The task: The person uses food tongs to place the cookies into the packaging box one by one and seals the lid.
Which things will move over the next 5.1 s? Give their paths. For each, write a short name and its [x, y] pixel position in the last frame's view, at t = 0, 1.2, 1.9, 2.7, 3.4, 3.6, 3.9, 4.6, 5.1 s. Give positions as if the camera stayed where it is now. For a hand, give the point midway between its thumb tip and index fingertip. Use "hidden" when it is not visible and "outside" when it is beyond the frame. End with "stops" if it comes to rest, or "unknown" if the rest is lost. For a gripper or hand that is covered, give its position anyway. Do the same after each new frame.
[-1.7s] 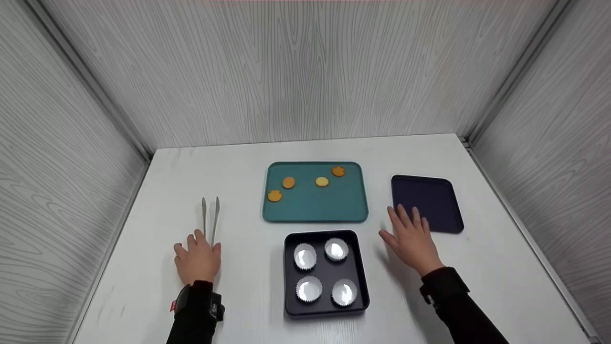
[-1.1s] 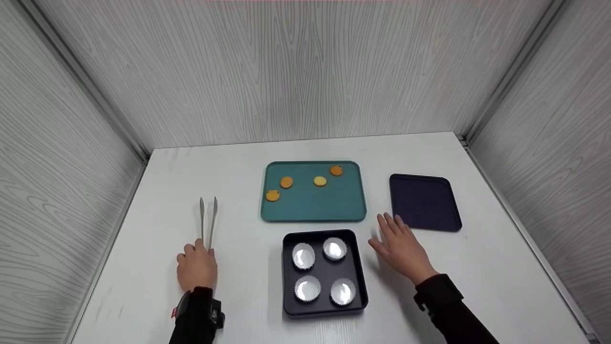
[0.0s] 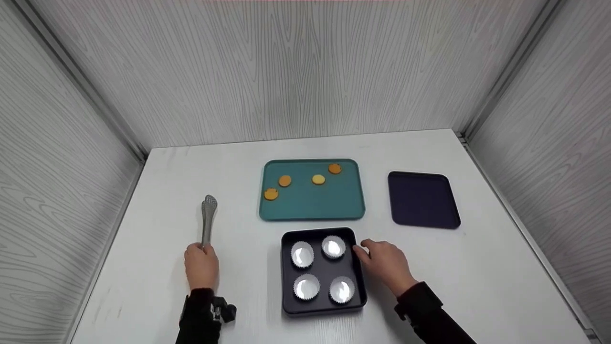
metal food tongs: [207, 227] [257, 190] [296, 192] [340, 204] [349, 210] [351, 211] [356, 212] stops
left hand: [201, 240] [250, 211] [286, 216] [324, 226] [335, 232] [339, 234] [342, 238] [348, 242] [348, 243]
right hand: [354, 243] [356, 249] [350, 227] [338, 207] [337, 211] [337, 213] [338, 213] [343, 210] [343, 211]

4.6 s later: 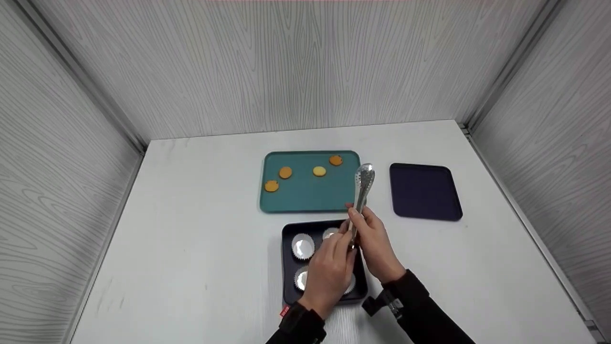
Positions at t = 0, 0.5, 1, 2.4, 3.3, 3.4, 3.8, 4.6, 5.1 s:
left hand: [349, 235] [349, 236] [347, 236] [346, 240] [347, 242] [345, 242] [327, 236] [297, 231] [290, 235]

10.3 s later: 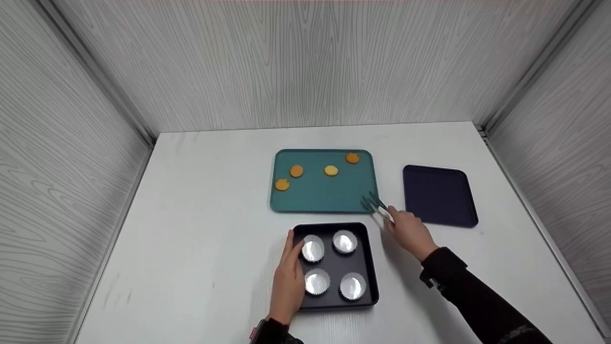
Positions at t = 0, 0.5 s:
metal food tongs: [383, 211] [397, 220]
teal tray: [324, 182] [336, 191]
dark orange cookie: [352, 158] [366, 167]
pale yellow cookie: [331, 171] [343, 179]
right hand: [383, 213] [397, 222]

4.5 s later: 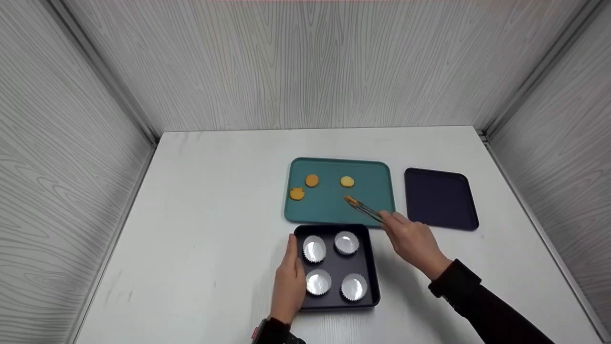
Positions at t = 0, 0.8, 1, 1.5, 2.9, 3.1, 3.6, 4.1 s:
metal food tongs: [372, 213] [368, 245] [368, 245] [368, 244] [377, 204] [377, 201] [370, 194] [366, 191]
dark orange cookie: [351, 201] [346, 241] [347, 241] [347, 238] [347, 244] stops
right hand: [376, 216] [376, 241] [377, 239] [375, 238] [377, 202] [376, 199] [368, 198] [364, 195]

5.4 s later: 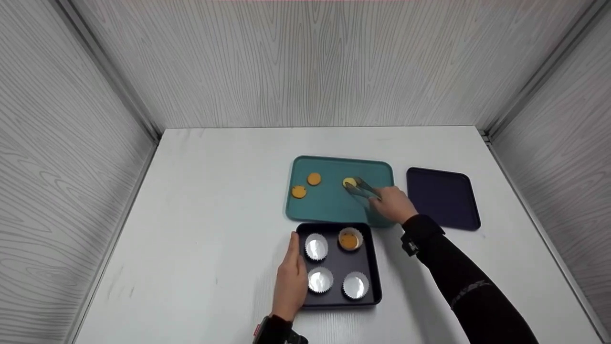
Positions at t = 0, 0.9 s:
metal food tongs: [369, 193] [363, 207]
pale yellow cookie: [349, 183] [338, 197]
right hand: [367, 195] [362, 207]

